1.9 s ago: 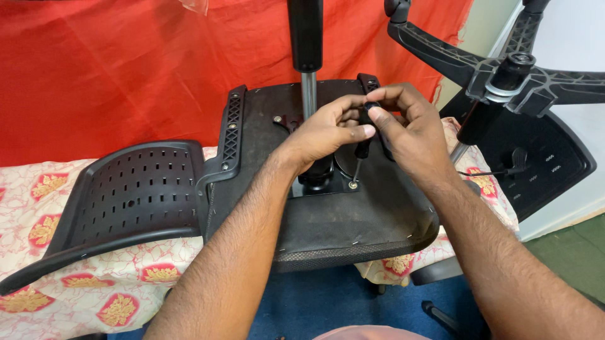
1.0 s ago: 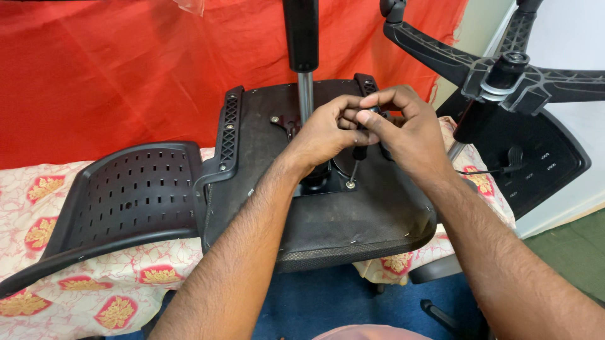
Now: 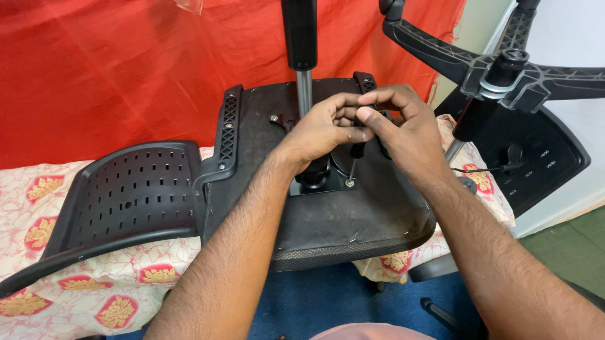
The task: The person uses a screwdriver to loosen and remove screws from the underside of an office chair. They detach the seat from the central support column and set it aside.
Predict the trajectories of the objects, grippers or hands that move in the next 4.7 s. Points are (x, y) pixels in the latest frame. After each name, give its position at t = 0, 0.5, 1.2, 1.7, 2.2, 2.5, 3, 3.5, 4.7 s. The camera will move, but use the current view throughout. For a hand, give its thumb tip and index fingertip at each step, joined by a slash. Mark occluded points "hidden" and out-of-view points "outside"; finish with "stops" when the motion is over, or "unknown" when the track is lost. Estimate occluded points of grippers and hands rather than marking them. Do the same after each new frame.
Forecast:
left hand: (366, 132)/(369, 105) (362, 131)/(365, 101) (362, 136)/(365, 105) (370, 132)/(368, 106) (371, 138)/(370, 113) (369, 139)/(367, 118) (370, 137)/(358, 121) (372, 133)/(362, 123) (375, 138)/(357, 125)

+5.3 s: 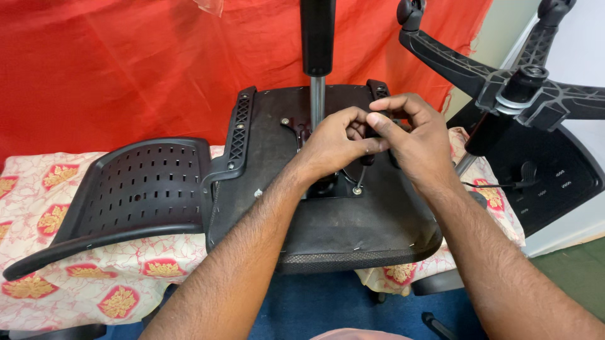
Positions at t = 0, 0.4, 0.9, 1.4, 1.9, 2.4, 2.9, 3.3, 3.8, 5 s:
black-handled screwdriver: (370, 150) (368, 149) (366, 148) (365, 148) (366, 147) (368, 148) (366, 150) (368, 151) (372, 148) (407, 153)
left hand: (380, 147)/(373, 133) (374, 142)/(375, 123) (374, 145)/(374, 119) (369, 144)/(371, 121) (369, 142)/(372, 113) (373, 142)/(376, 117) (373, 145)/(373, 113) (372, 149)/(373, 120) (380, 163)/(372, 141) (358, 191)/(353, 184)
right hand: (375, 120)/(376, 110) (373, 117)/(376, 107) (372, 114)/(371, 106) (374, 116)/(368, 107) (378, 116)/(369, 106) (376, 115)/(368, 109) (372, 120)/(371, 107) (367, 127)/(372, 113) (381, 132)/(379, 117) (429, 128)/(438, 113)

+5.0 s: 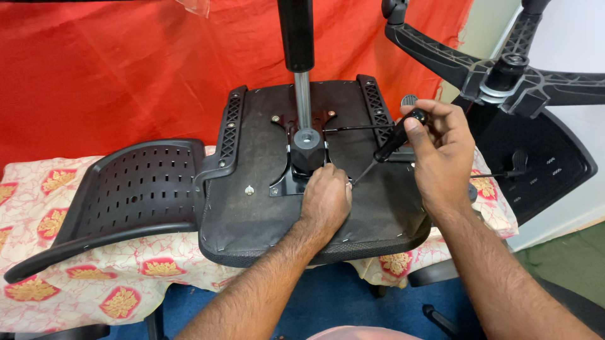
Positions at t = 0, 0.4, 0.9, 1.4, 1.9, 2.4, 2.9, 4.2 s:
black-handled screwdriver: (389, 146) (392, 148) (384, 147) (385, 149) (385, 149) (383, 151) (374, 148) (268, 160)
metal screw with washer: (349, 186) (350, 182) (349, 183) (351, 183) (354, 196) (353, 199) hidden (193, 206)
left hand: (347, 186)/(342, 179) (349, 186)/(344, 181) (347, 184)/(342, 180) (351, 185)/(347, 183) (355, 204)/(352, 191) (354, 200)/(349, 196) (294, 193)/(293, 190) (232, 206)/(227, 194)
right hand: (409, 121)/(418, 105) (407, 126)/(417, 109) (390, 129)/(400, 111) (391, 129)/(399, 111) (393, 130)/(402, 113) (392, 133)/(402, 115) (367, 142)/(376, 120) (256, 158)/(265, 138)

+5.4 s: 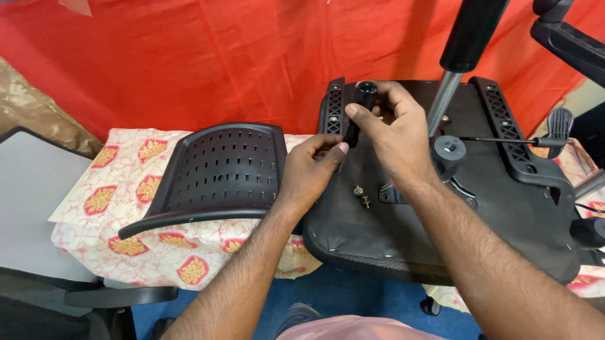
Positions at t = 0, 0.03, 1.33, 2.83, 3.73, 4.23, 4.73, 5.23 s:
black-handled screwdriver: (354, 127) (352, 127) (336, 123) (334, 124) (333, 124) (322, 126) (332, 127) (330, 128)
left hand: (344, 148)/(342, 137) (341, 147)/(340, 135) (340, 142)/(338, 133) (334, 144)/(338, 133) (335, 138)/(337, 117) (334, 145)/(330, 119) (343, 145)/(335, 134) (346, 143)/(335, 122)
right hand: (350, 109)/(358, 92) (348, 108)/(355, 90) (326, 114)/(336, 96) (324, 117)/(336, 100) (328, 119)/(339, 86) (322, 123)/(314, 92) (326, 111)/(335, 95) (335, 114)/(326, 100)

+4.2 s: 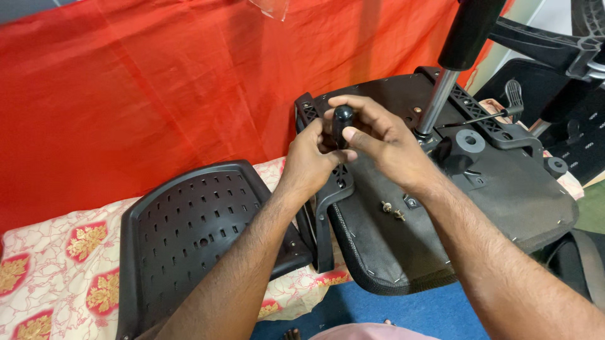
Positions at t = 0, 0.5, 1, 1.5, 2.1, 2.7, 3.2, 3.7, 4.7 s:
black-handled screwdriver: (341, 137) (351, 137) (349, 138) (347, 135) (359, 136) (355, 132) (350, 134) stops
left hand: (352, 154)/(344, 128) (361, 154)/(351, 143) (365, 151)/(351, 131) (362, 150)/(339, 135) (353, 141)/(359, 122) (368, 144)/(345, 133) (357, 133)/(355, 129) (362, 133)/(343, 122) (369, 134)/(350, 123)
right hand: (346, 134)/(334, 103) (347, 121)/(354, 104) (358, 123)/(347, 110) (362, 114)/(341, 101) (372, 111)/(361, 102) (360, 113)/(352, 96) (362, 111)/(349, 103) (351, 115)/(343, 99) (352, 113)/(346, 103)

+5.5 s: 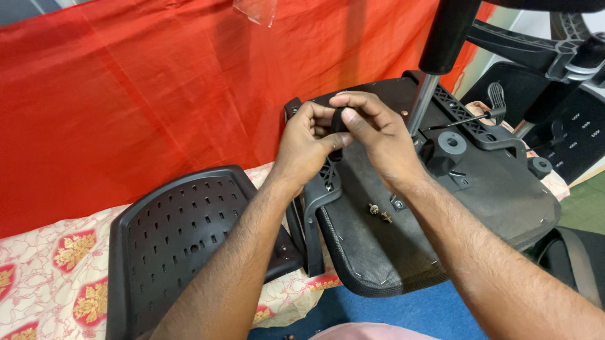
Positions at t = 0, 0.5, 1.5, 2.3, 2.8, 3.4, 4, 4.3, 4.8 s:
left hand: (347, 139)/(336, 120) (350, 139)/(349, 122) (349, 133)/(354, 117) (356, 141)/(351, 118) (350, 144)/(334, 131) (349, 132)/(352, 110) (357, 140)/(329, 129) (345, 134)/(349, 113) (358, 139)/(330, 124)

